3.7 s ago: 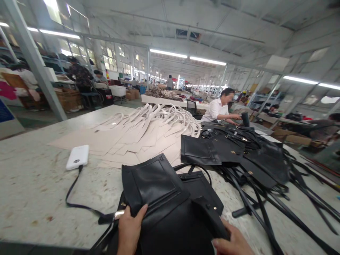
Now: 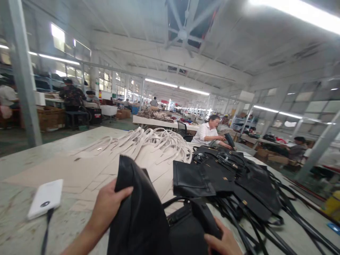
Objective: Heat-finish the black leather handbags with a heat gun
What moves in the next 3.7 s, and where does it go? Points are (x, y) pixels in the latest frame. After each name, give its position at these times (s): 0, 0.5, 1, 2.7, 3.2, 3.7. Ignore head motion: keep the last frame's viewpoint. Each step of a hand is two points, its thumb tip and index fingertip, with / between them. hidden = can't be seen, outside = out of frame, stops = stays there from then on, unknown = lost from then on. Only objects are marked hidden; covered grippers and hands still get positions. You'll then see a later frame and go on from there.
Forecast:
black heat gun: (206, 220) outside outside hidden outside (160, 254)
black leather handbag: (139, 216) (159, 224) (162, 232) (160, 243) (166, 231) (168, 231)
left hand: (132, 187)/(131, 182) outside outside outside outside (137, 253)/(138, 249)

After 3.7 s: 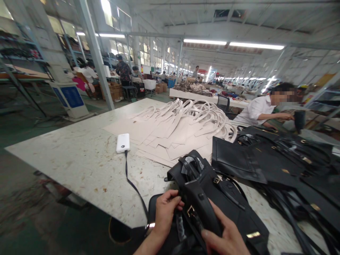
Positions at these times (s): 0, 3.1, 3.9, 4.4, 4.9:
black heat gun: (202, 207) hidden hidden (276, 254) (267, 244)
black leather handbag: (205, 191) (270, 148) stops
black leather handbag: (247, 228) (197, 190) (191, 204) (182, 199) (179, 205)
left hand: (181, 197)/(181, 194) (191, 201)/(201, 197) (232, 245)/(246, 241) (230, 242)/(238, 243) outside

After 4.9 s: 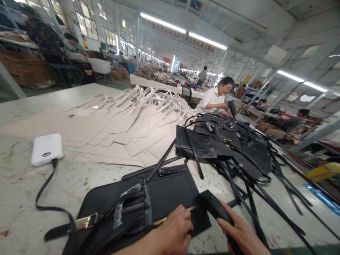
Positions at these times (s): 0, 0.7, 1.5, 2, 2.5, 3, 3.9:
black heat gun: (217, 211) (205, 187) (162, 189) (145, 181) (183, 187) (158, 183) (141, 247)
black leather handbag: (141, 209) (146, 215) (142, 221) (140, 217) (143, 226) (148, 207) (149, 199)
left hand: (191, 240)/(193, 237) (189, 227)/(192, 207) (190, 238)/(194, 219) (189, 232)/(191, 222) outside outside/(164, 230) (128, 213)/(142, 206)
right hand: (221, 219)/(219, 202) (203, 185)/(199, 179) (160, 194)/(155, 185) (143, 183)/(141, 174) (183, 194)/(183, 177) (150, 183)/(148, 173) outside/(137, 234)

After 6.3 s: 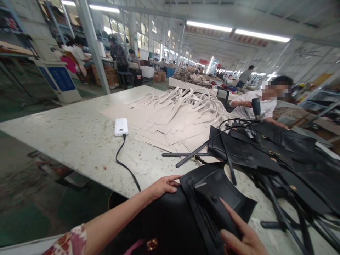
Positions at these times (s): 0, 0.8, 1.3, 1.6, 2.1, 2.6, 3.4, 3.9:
black heat gun: hidden (192, 190) (213, 197) (225, 190) (212, 198) (224, 216) (211, 214) (218, 219)
black leather handbag: (194, 205) (195, 203) (194, 202) (194, 202) (190, 209) (184, 187) stops

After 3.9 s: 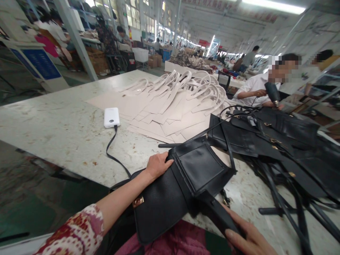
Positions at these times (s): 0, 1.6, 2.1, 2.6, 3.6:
black heat gun: (218, 214) (220, 233) (241, 242) (233, 240) (216, 235)
black leather handbag: (181, 181) (185, 175) (183, 174) (184, 177) (181, 179)
left hand: (173, 160)/(167, 159) (190, 208)/(196, 203) (195, 205)/(197, 206) (195, 202)/(199, 204) (189, 197)/(200, 198)
right hand: (227, 226)/(219, 203) (231, 254)/(217, 222) outside/(239, 233) unknown

